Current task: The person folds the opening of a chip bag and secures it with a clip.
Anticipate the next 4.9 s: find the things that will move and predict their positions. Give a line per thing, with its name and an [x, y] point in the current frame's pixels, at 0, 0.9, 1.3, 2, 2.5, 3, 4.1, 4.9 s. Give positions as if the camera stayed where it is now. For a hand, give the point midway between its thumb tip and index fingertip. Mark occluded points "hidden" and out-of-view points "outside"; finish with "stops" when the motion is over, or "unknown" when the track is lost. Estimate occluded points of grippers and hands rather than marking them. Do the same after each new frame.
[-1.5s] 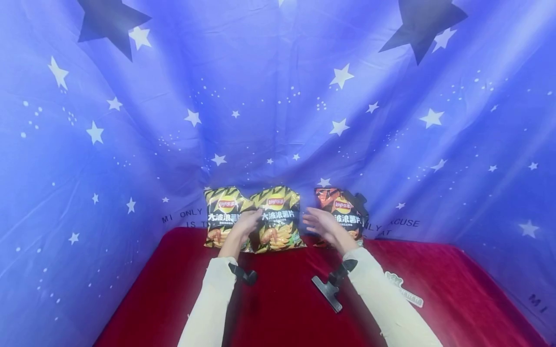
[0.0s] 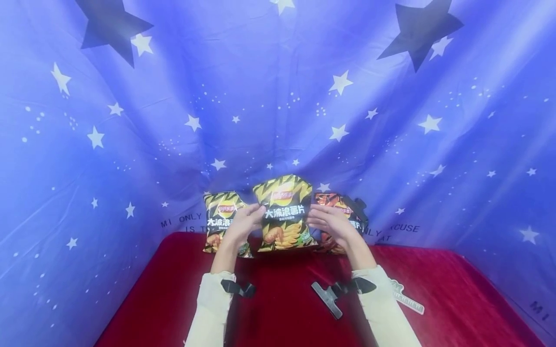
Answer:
yellow and black chip bag: [283, 214] [277, 251] [276, 261] stops
left hand: [269, 208] [260, 240] [261, 253] [259, 253] [258, 252] [258, 229] [295, 229] [290, 228]
right hand: [318, 210] [311, 247] [310, 257] [308, 256] [308, 257] [310, 247] stops

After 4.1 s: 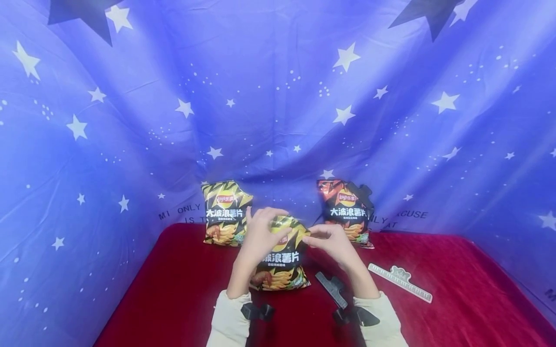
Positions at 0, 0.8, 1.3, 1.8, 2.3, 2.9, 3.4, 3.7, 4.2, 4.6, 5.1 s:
left hand: [298, 221] [292, 221] [289, 220] [284, 223] [283, 223] [286, 226] stops

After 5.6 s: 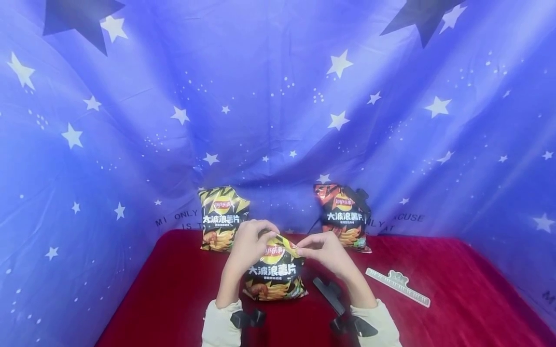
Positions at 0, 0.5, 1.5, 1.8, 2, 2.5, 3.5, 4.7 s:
right hand: [304, 251] [303, 250] [303, 251] [304, 251] [304, 251] [321, 243] [342, 288] [338, 293]

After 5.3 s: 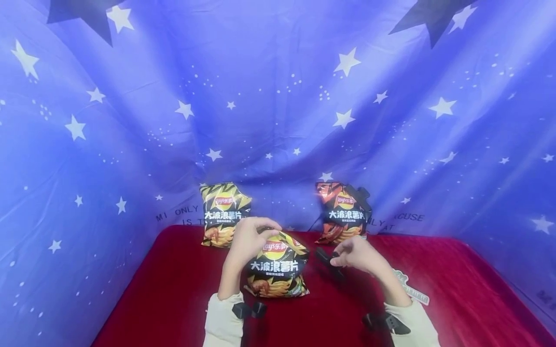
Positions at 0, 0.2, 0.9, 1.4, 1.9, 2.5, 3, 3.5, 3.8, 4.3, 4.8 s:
black bag clip: [331, 263] [327, 245] [321, 222] [322, 221] [320, 221] [313, 226] [309, 228] [306, 230] [305, 230] [299, 233] [297, 234]
right hand: [340, 261] [337, 243] [336, 221] [339, 218] [337, 219] [328, 224] [325, 226] [322, 227] [321, 228] [314, 229] [311, 230]

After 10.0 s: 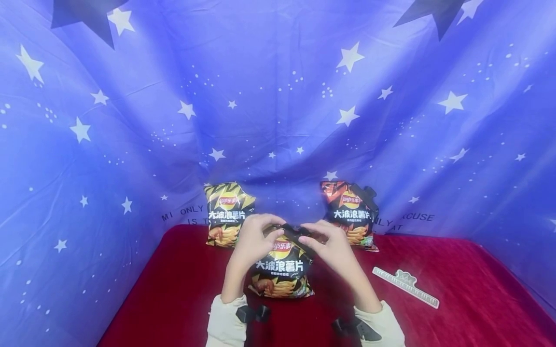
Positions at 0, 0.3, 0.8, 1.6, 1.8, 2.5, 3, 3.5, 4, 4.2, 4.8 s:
yellow and black chip bag: [280, 262] [280, 262] [280, 260] [280, 258] [281, 257] [286, 249] [294, 224] [293, 214] stops
black bag clip: [296, 236] [297, 236] [299, 235] [299, 233] [300, 232] [310, 224] [314, 198] [311, 190] [313, 192] stops
left hand: [291, 228] [292, 226] [269, 216] [260, 241] [262, 243] [270, 233] [275, 207] [279, 197] [283, 198] stops
right hand: [307, 234] [312, 243] [315, 251] [318, 250] [319, 250] [329, 242] [335, 212] [332, 202] stops

